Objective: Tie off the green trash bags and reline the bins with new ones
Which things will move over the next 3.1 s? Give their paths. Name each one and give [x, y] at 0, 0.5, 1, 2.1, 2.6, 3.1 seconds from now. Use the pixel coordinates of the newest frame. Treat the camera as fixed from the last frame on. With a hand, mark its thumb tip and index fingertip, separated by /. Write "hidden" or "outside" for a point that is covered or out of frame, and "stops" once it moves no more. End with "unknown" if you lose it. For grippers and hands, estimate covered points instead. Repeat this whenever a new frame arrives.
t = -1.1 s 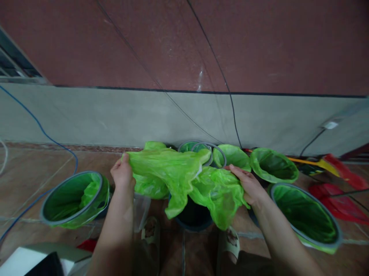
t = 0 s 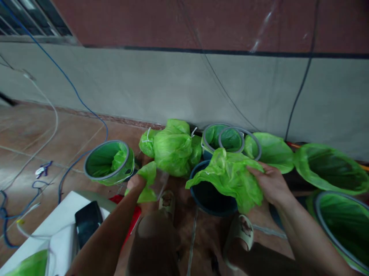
small crumpled green bag: hidden hidden [155, 178] [156, 185] stops
large crumpled green bag: [231, 178] [224, 178] [227, 175] [247, 175] [227, 177] [234, 166]
right hand: [243, 166]/[243, 166] [231, 170]/[233, 169] [246, 159]/[236, 162] [264, 176]/[266, 155] [243, 177]/[235, 166] [255, 170]/[251, 157]

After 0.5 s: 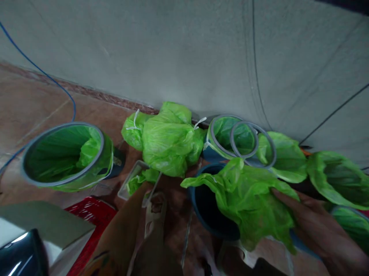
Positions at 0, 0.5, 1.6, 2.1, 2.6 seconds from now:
small crumpled green bag: hidden [145, 189] [146, 201] stops
large crumpled green bag: [251, 198] [257, 195] [304, 207] [265, 203] [279, 188]
right hand: [268, 191]/[264, 186] [297, 177]/[272, 177] [346, 218]/[334, 175] [293, 207]/[277, 186] [319, 200]/[307, 175]

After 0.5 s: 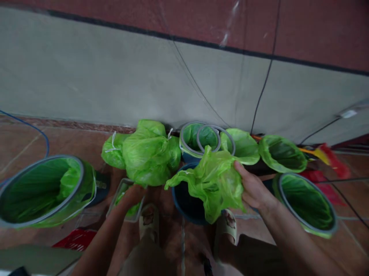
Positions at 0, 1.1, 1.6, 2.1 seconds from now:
small crumpled green bag: [128, 201] [130, 211] stops
large crumpled green bag: [213, 181] [235, 180] [215, 185] [221, 172]
left hand: [155, 183]/[152, 183] [209, 178]/[212, 176] [211, 168]/[202, 164] unknown
right hand: [231, 161]/[221, 165] [253, 180]/[249, 154] [231, 182]/[221, 171] [242, 173]/[235, 159]

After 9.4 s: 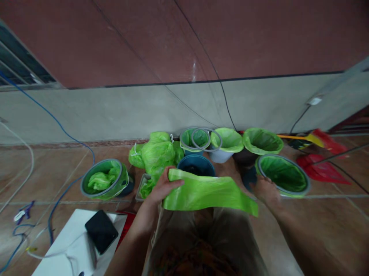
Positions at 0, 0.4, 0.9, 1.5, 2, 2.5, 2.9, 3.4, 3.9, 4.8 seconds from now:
roll of green trash bags: [175, 189] [176, 200] [175, 204] [176, 206] [179, 207] [177, 208] [172, 214] [173, 197] [172, 202] [174, 206]
left hand: [183, 182]/[177, 170] [180, 189]/[171, 175] [177, 184]/[183, 182] [179, 182]/[181, 184] [177, 179]/[180, 182] [181, 180]/[181, 180] [176, 178]/[176, 182] [171, 194]/[164, 177] [183, 199]/[167, 179] [187, 206]/[171, 181]
right hand: [246, 180]/[254, 178] [178, 186]/[178, 182] [185, 184]/[185, 185] [181, 184]/[181, 187] [183, 179]/[184, 181] unknown

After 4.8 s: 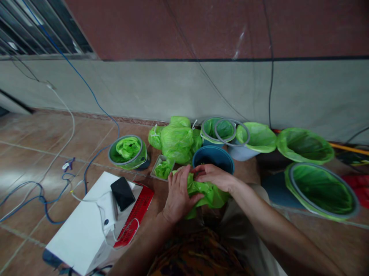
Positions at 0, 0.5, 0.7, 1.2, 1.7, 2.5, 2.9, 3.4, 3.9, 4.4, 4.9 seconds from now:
roll of green trash bags: [190, 190] [190, 189] [189, 190] [185, 188] [182, 188] [181, 189] [181, 187] [182, 187] [181, 190] [180, 186] [177, 186]
left hand: [203, 194]/[190, 166] [199, 195]/[188, 166] [196, 191]/[184, 165] [184, 197]/[181, 182] [182, 210]/[185, 203] [179, 210]/[184, 214] [188, 213]/[193, 207] [185, 209]/[191, 211] [183, 207]/[186, 211] [184, 210]/[185, 203] [177, 203]/[182, 203]
right hand: [195, 182]/[192, 175] [196, 169]/[194, 164] [198, 185]/[196, 170] [196, 204]/[190, 204] [197, 206]/[192, 208] [202, 206]/[198, 207] [198, 208]/[193, 209] [194, 209]/[193, 215] [192, 206]/[193, 210] [192, 204]/[188, 194] [198, 196]/[192, 197]

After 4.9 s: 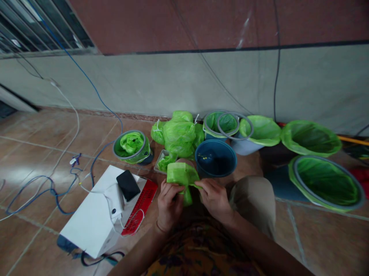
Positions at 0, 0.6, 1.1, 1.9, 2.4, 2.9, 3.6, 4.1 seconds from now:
roll of green trash bags: [180, 176] [178, 178] [179, 176] [168, 178] [78, 227] [91, 216] hidden hidden
new flat green trash bag: hidden [191, 178] [192, 165] [209, 176] [209, 178] [206, 173] [214, 155] [213, 139]
left hand: [181, 192]/[185, 192] [186, 191]/[181, 182] [184, 192]/[185, 186] [175, 196]/[167, 180] [67, 243]/[73, 230] [91, 216]/[86, 219] [222, 128]/[217, 128] [206, 119]/[206, 125]
right hand: [200, 186]/[194, 187] [193, 183]/[186, 169] [196, 168]/[189, 169] [219, 161]/[218, 159] [214, 162]/[216, 160] [214, 153]/[212, 152] [249, 127]/[246, 127] [228, 138]/[227, 142]

